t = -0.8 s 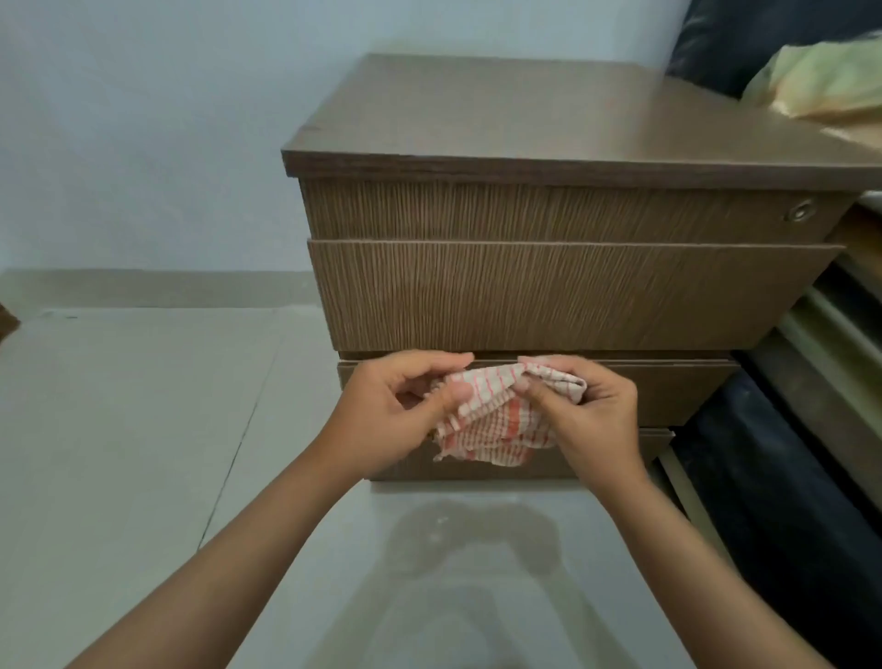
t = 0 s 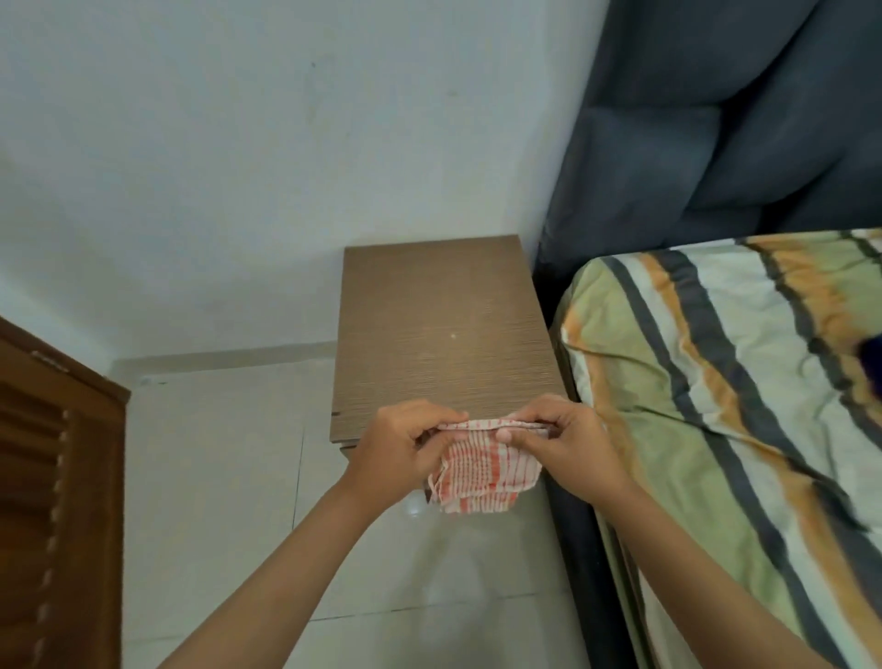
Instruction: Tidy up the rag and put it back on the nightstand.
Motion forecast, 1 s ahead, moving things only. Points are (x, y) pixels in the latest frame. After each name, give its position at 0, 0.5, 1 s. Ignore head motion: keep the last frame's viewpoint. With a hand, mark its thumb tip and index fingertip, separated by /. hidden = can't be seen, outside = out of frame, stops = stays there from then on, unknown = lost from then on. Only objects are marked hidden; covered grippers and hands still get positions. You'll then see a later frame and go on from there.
red and white checked rag: (482, 463) (512, 384) (515, 309)
left hand: (461, 433)/(465, 416) (495, 369)/(495, 363) (496, 315)/(500, 308)
right hand: (496, 437)/(503, 427) (529, 364)/(531, 359) (532, 310)/(533, 308)

